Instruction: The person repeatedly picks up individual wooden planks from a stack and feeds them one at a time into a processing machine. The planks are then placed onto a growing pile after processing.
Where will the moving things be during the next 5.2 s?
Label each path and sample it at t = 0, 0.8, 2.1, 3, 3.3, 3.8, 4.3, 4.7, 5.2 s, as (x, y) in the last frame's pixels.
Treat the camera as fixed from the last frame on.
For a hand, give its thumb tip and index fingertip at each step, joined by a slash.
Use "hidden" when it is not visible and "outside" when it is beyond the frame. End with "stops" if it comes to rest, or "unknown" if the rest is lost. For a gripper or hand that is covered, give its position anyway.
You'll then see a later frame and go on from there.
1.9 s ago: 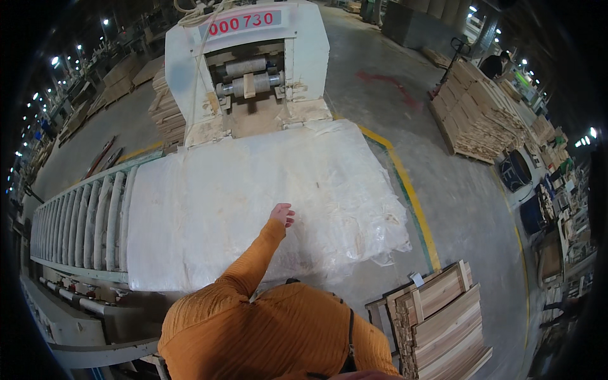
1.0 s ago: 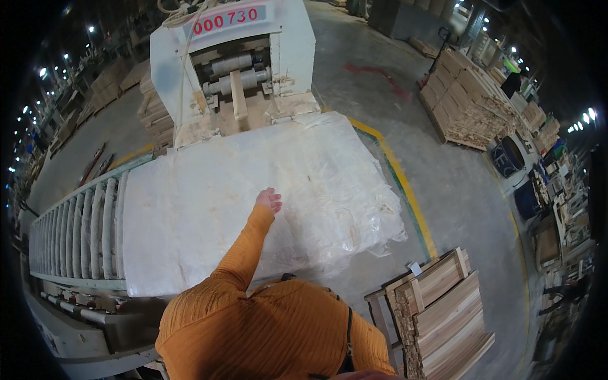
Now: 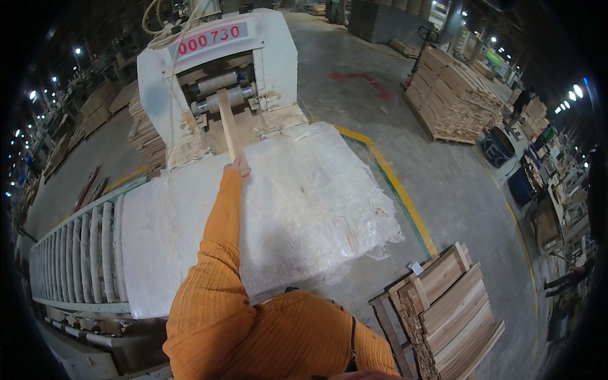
narrow wooden plank: (231, 130) (272, 212) (334, 324) (440, 312) (465, 276) (462, 275) (456, 284) (457, 284) (451, 284)
left hand: (239, 153)/(242, 161) (261, 212)/(267, 215) (322, 331)/(327, 330) (398, 290)/(390, 284) (447, 283)/(439, 270) (447, 286)/(442, 274) (444, 288)/(442, 281) (432, 296)/(434, 290) (427, 295)/(425, 293)
right hand: (357, 328)/(357, 328) (372, 323)/(371, 323) (330, 334)/(329, 319) (402, 360)/(404, 346) (421, 354)/(420, 351) (407, 362)/(401, 363) (407, 359)/(399, 361) (416, 357)/(409, 357) (399, 367)/(395, 367)

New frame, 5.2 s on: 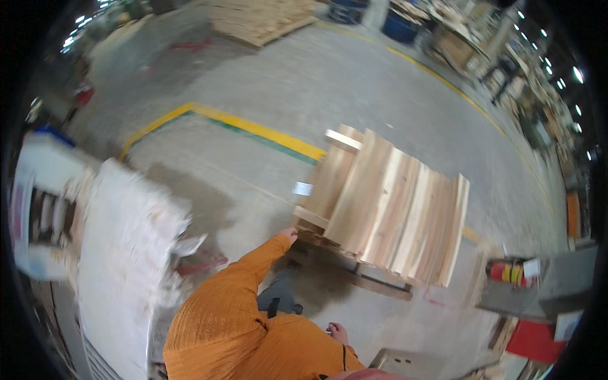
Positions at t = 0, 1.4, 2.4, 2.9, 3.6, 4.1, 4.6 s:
narrow wooden plank: hidden (35, 283) (35, 283) (35, 283) (43, 277) (48, 282) (81, 319)
left hand: (300, 234)/(299, 230) (160, 288)/(165, 286) (149, 284)/(155, 283) (78, 268)/(82, 265) (68, 253)/(70, 256) (81, 266)/(86, 270) (116, 302)/(127, 299)
right hand: (330, 324)/(329, 323) (243, 296)/(247, 293) (242, 290)/(245, 289) (255, 303)/(259, 301) (249, 308)/(254, 305) (252, 305)/(256, 303) (244, 300)/(250, 298)

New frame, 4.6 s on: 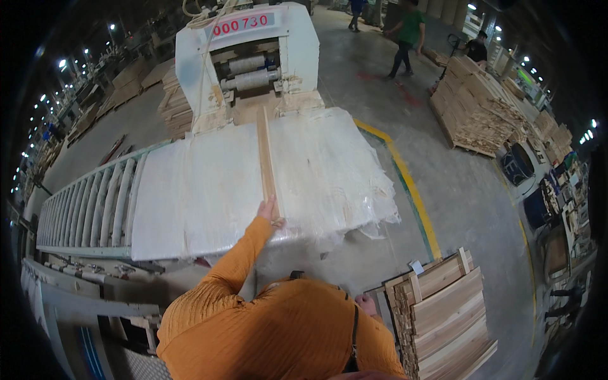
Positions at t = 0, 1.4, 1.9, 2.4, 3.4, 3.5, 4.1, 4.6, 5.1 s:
narrow wooden plank: (267, 166) (340, 282) (410, 253) (448, 265) (447, 284) stops
left hand: (274, 195)/(279, 204) (314, 279)/(315, 282) (393, 270)/(384, 259) (439, 278)/(437, 262) (420, 296)/(424, 290) (417, 298)/(420, 292) (379, 281)/(378, 278) (314, 216)/(316, 215) (268, 184)/(270, 185)
right hand: (357, 298)/(358, 300) (345, 319)/(347, 297) (390, 333)/(400, 319) (404, 348)/(403, 348) (389, 353)/(382, 352) (389, 353)/(382, 353) (363, 372)/(360, 372) (378, 342)/(377, 342) (343, 279)/(343, 279)

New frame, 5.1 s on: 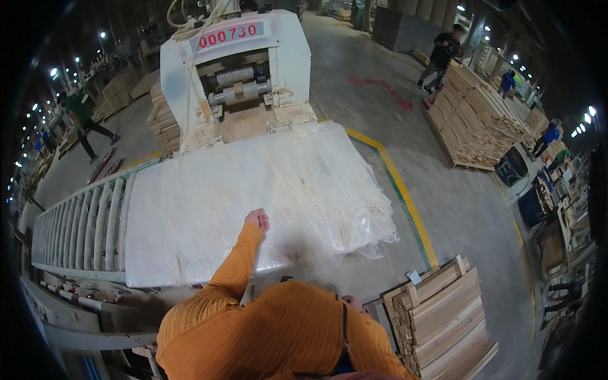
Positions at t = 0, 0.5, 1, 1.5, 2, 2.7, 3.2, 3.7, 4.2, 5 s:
narrow wooden plank: (238, 89) (238, 89) (238, 89) (238, 89) (249, 104) (253, 115) (273, 165) (320, 262) (330, 285) (387, 324)
left hand: (261, 207)/(264, 208) (271, 205)/(274, 206) (249, 184)/(254, 184) (236, 150)/(240, 153) (247, 125)/(241, 120) (251, 133)/(245, 137) (262, 172)/(252, 177) (300, 281)/(312, 280) (320, 311)/(328, 307) (338, 276)/(342, 280)
right hand: (342, 298)/(342, 297) (369, 317)/(371, 318) (347, 316)/(349, 316) (346, 321)/(348, 322) (345, 326)/(346, 328) (345, 321)/(346, 322) (351, 328)/(352, 331) (348, 309)/(345, 313) (333, 316)/(330, 313) (382, 357)/(383, 342)

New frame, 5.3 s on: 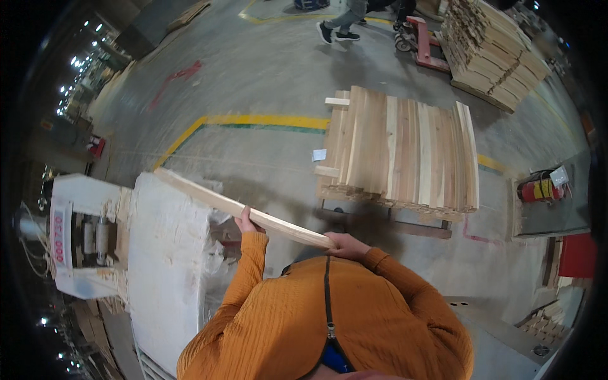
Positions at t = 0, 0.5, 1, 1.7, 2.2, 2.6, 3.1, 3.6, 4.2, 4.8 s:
narrow wooden plank: (242, 211) (315, 132) (339, 127) (337, 136) stops
narrow wooden plank: hidden hidden hidden hidden hidden (99, 257) (99, 257) (99, 257) (105, 258) (121, 265)
left hand: (248, 208)/(243, 209) (321, 144)/(311, 138) (344, 134)/(331, 130) (343, 141)/(333, 139) (317, 212)/(312, 210) (273, 257)/(275, 258) (191, 265)/(194, 262) (119, 268)/(120, 272) (122, 257)/(119, 265) (142, 270)/(148, 268)
right hand: (326, 252)/(323, 241) (381, 213)/(382, 216) (381, 242)/(378, 248) (374, 229)/(374, 232) (379, 223)/(379, 222) (368, 276)/(370, 273) (322, 269)/(324, 266) (282, 267)/(286, 264) (284, 266)/(289, 261) (280, 267)/(284, 263)

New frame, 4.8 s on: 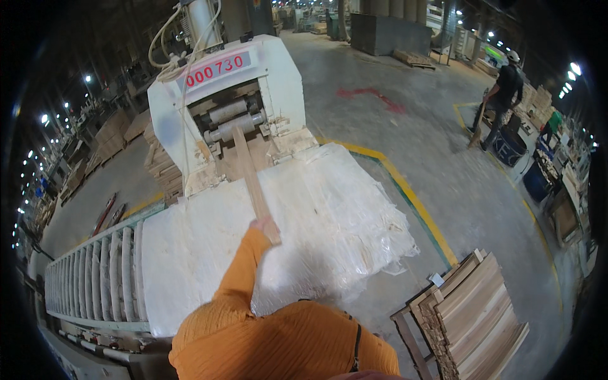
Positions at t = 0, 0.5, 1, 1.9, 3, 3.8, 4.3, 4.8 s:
narrow wooden plank: (254, 182) (277, 233) (301, 310) (309, 315) (473, 322) (476, 269) (469, 273) (469, 274)
left hand: (268, 213)/(272, 217) (289, 260)/(305, 261) (302, 334)/(332, 330) (310, 344)/(328, 346) (456, 304)/(449, 301) (463, 282)/(459, 272) (460, 284)/(455, 273) (458, 285)/(452, 275)
right hand: (365, 334)/(367, 333) (372, 321)/(369, 322) (329, 352)/(326, 344) (341, 348)/(339, 342) (472, 365)/(465, 361) (447, 374)/(441, 376) (448, 369)/(442, 371) (450, 368)/(444, 370)

